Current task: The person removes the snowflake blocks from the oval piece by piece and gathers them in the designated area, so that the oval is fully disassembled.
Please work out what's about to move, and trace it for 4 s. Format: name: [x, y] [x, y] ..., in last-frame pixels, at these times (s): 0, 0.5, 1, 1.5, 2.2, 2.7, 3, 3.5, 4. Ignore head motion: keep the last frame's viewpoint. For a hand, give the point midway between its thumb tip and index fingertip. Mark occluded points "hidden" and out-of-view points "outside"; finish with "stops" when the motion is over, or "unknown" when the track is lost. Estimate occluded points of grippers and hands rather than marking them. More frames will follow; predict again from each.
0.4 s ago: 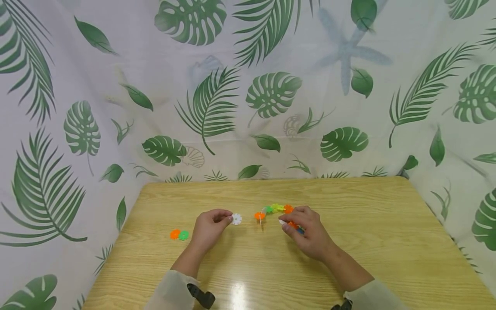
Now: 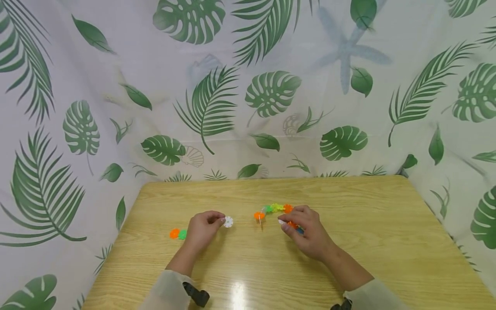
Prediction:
white snowflake block: [228, 222] [219, 226] [218, 231] stops
left hand: [235, 213] [227, 216] [226, 221] [225, 221] [233, 217] [254, 213] [269, 217] [280, 222] [277, 218]

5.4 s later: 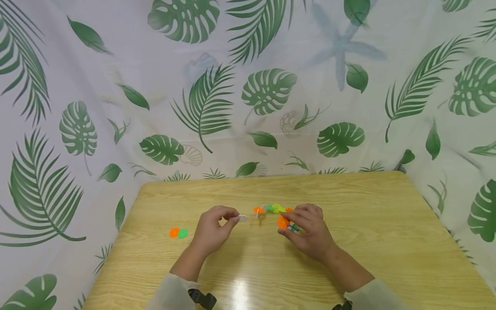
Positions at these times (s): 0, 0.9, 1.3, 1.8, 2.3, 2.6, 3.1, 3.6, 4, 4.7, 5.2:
white snowflake block: [243, 217] [190, 226] [173, 239] [170, 245] stops
orange snowflake block: [284, 222] [284, 223] [284, 222] [284, 222] [283, 222] [283, 222] [281, 222] [280, 224] [276, 224] stops
left hand: [248, 213] [200, 217] [183, 230] [181, 236] [182, 233] [190, 224] [223, 215] [255, 216] [274, 220] stops

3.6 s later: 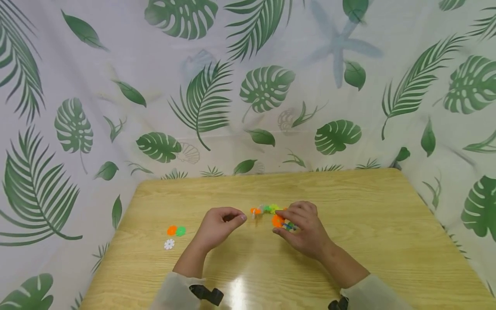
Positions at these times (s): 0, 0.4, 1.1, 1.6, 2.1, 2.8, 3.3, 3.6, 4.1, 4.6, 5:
orange snowflake block: [278, 221] [274, 222] [273, 222] [271, 223] [262, 216] [220, 226] [195, 226] [189, 238] [183, 242] stops
left hand: [254, 213] [272, 217] [275, 217] [273, 218] [265, 212] [226, 222] [201, 222] [195, 231] [191, 237] [190, 237] [202, 222]

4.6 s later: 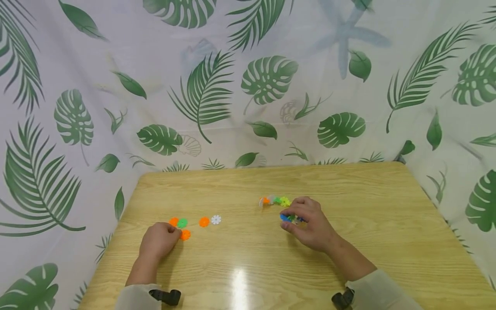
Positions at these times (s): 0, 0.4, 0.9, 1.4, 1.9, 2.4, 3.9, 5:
multicolored chain of snowflake blocks: [285, 203] [285, 204] [286, 205] [285, 206] [284, 209] [285, 215] [291, 212] [291, 214]
blue snowflake block: [284, 218] [284, 218] [283, 219] [280, 221] [281, 225] [279, 222] [239, 214] [201, 226]
green snowflake block: hidden hidden hidden hidden [288, 224] [285, 221] [293, 215] [293, 217]
left hand: [191, 229] [203, 215] [228, 212] [269, 214] [282, 219] [280, 215] [246, 210] [211, 219]

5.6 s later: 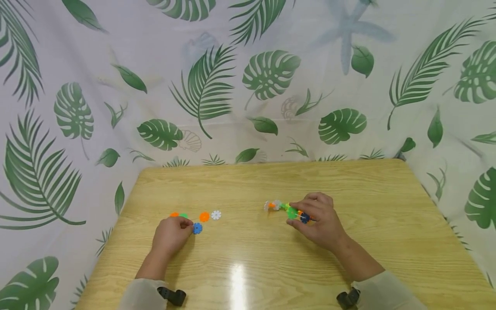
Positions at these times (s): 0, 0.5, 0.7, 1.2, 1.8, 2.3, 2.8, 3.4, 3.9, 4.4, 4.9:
multicolored chain of snowflake blocks: [291, 211] [291, 212] [290, 212] [289, 213] [286, 215] [287, 220] [289, 222] [290, 222] [300, 218] stops
green snowflake block: [292, 214] [291, 214] [292, 214] [289, 214] [286, 215] [282, 217] [279, 216] [278, 217] [256, 205] [236, 210] [218, 220]
left hand: [206, 221] [208, 217] [214, 212] [237, 207] [271, 208] [284, 213] [280, 213] [279, 212] [259, 202] [241, 206] [224, 213]
right hand: [294, 210] [292, 210] [292, 210] [291, 211] [288, 212] [285, 214] [287, 219] [287, 218] [295, 217] stops

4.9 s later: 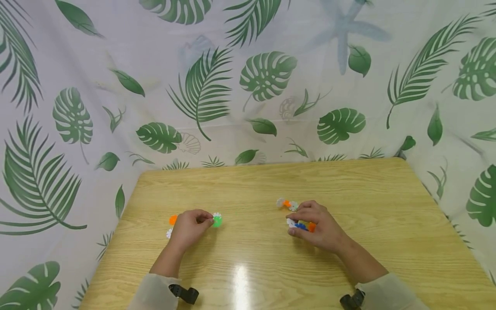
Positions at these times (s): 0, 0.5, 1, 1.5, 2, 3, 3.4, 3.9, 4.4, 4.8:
multicolored chain of snowflake blocks: [300, 220] [299, 221] [299, 222] [296, 222] [294, 224] [291, 223] [287, 223] [297, 218] [293, 220] hidden
white snowflake block: [291, 222] [290, 224] [288, 224] [286, 224] [284, 226] [282, 221] [277, 222] [247, 214] [226, 235] [212, 240]
left hand: [224, 214] [220, 221] [220, 219] [241, 215] [270, 216] [284, 217] [279, 217] [252, 211] [232, 226] [220, 231]

